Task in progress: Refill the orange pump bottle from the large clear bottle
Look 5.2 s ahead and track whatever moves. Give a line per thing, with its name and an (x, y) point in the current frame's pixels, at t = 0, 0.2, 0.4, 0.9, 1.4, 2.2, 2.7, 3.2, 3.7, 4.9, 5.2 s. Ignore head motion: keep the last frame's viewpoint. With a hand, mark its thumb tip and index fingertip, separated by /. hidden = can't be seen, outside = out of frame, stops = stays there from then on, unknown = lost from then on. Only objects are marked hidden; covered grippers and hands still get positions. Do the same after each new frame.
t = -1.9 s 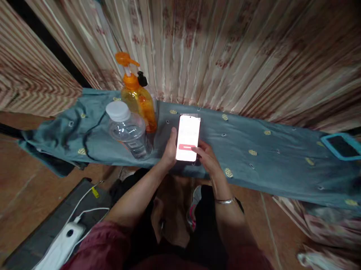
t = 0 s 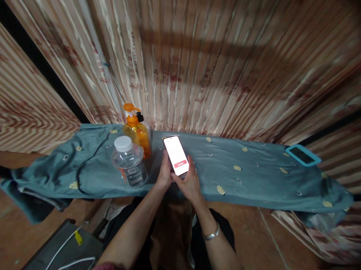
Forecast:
smartphone: (176, 155) (179, 156) (187, 159) (222, 168) (279, 175) (284, 173) (288, 174) stops
large clear bottle: (130, 164) (130, 164) (130, 164) (130, 164) (130, 164) (130, 164) (130, 164) (130, 164) (130, 164) (148, 160) (149, 157)
white bottle cap: (123, 143) (123, 143) (123, 143) (123, 143) (123, 143) (123, 143) (123, 143) (123, 143) (123, 143) (147, 143) (148, 140)
left hand: (165, 149)/(179, 148) (170, 150)/(182, 150) (179, 153)/(189, 155) (196, 162)/(201, 163) (197, 166)/(202, 168) (191, 169)/(198, 171) (193, 170)/(198, 172) (198, 180)/(197, 182) (139, 190)/(127, 177) (156, 166)/(138, 153) (157, 165)/(139, 151)
right hand: (172, 174)/(188, 156) (176, 174)/(192, 159) (181, 175)/(193, 163) (220, 182)/(217, 180) (279, 183)/(284, 183) (284, 181)/(290, 182) (270, 185)/(282, 181) (221, 227)/(218, 221) (204, 209)/(207, 201) (186, 186)/(188, 177) (190, 166)/(193, 160)

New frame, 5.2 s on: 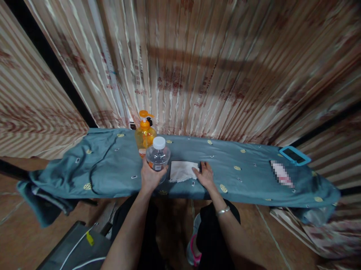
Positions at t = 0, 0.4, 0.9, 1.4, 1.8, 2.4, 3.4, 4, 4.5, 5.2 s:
orange bottle: (145, 138) (145, 138) (145, 138) (145, 141) (149, 142) (178, 145) (195, 156) stops
orange pump head with tube: (144, 119) (144, 119) (144, 119) (144, 121) (152, 122) (185, 121) (205, 135) stops
white paper tissue: (184, 171) (188, 171) (190, 172) (198, 174) stops
left hand: (166, 165)/(149, 153) (165, 166)/(150, 153) (166, 168)/(149, 154) (165, 171)/(148, 154) (164, 169)/(150, 156) (163, 167)/(140, 151) (197, 168)/(191, 156) (196, 168)/(190, 155) stops
right hand: (194, 167)/(197, 161) (195, 167)/(198, 159) (179, 169)/(181, 159) (142, 126)/(142, 119) (146, 127)/(146, 126) (179, 128)/(179, 128) (194, 143)/(198, 139) (197, 145)/(196, 138) (196, 144)/(199, 137) (196, 144)/(199, 139)

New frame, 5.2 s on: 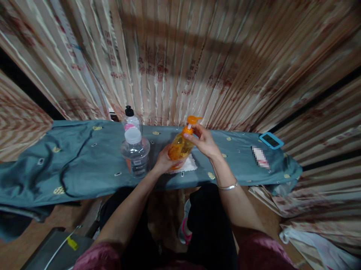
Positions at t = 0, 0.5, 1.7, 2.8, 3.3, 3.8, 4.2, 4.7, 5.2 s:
orange pump head with tube: (190, 126) hidden (212, 97) (223, 102) (213, 104) (234, 101) (252, 99) (354, 155) (233, 162)

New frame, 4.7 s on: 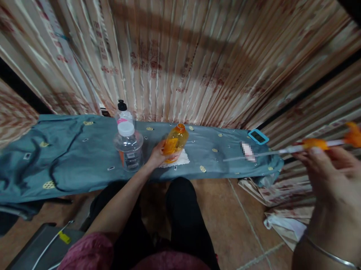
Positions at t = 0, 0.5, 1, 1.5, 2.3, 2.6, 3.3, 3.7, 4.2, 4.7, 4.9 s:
orange pump head with tube: (316, 145) (223, 156) (216, 154) (217, 155) (218, 157) stops
large clear bottle: (130, 151) (130, 151) (130, 151) (130, 151) (130, 151) (128, 148) (133, 144) (132, 143) (131, 144) (131, 144) (133, 147)
white bottle cap: (126, 129) (126, 129) (126, 129) (126, 129) (126, 129) (125, 129) (124, 129) (158, 126) (200, 157) stops
left hand: (175, 155)/(170, 143) (175, 155)/(170, 142) (176, 156)/(171, 141) (176, 155)/(173, 143) (159, 180)/(152, 164) (142, 156)/(105, 138) (143, 151)/(116, 136) (143, 152)/(114, 136) (145, 153)/(111, 137) (143, 154)/(115, 139) (144, 156)/(118, 140)
right hand: (305, 149)/(301, 146) (220, 158)/(223, 155) (214, 159)/(217, 155) (215, 155)/(219, 150) (129, 134)/(139, 130) (108, 130)/(129, 126) (123, 134)/(128, 131) (153, 136)/(154, 125) (198, 154)/(200, 151) (199, 163)/(203, 158) (193, 175)/(197, 166)

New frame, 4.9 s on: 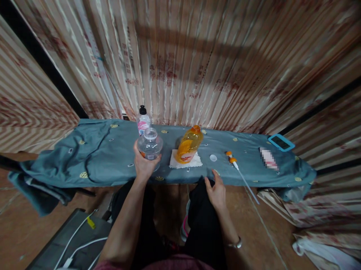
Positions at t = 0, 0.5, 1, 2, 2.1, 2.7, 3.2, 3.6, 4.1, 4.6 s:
large clear bottle: (150, 146) (172, 161) (201, 178) (213, 172) (212, 173) (210, 171) (217, 170) (218, 170) (220, 171) (223, 174)
left hand: (160, 155)/(139, 139) (181, 174)/(163, 149) (221, 203)/(205, 162) unknown
right hand: (206, 177)/(210, 169) (193, 179)/(183, 176) (208, 192)/(196, 196) (227, 186)/(208, 178) (227, 186)/(207, 178) (225, 183)/(213, 174) (232, 182)/(222, 175) (234, 182)/(224, 176) (239, 187)/(227, 180) (239, 199)/(228, 184)

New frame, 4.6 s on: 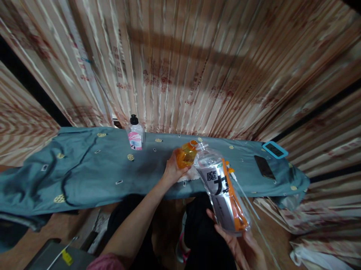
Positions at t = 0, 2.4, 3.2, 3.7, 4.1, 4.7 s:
large clear bottle: (222, 190) hidden hidden (231, 193) stops

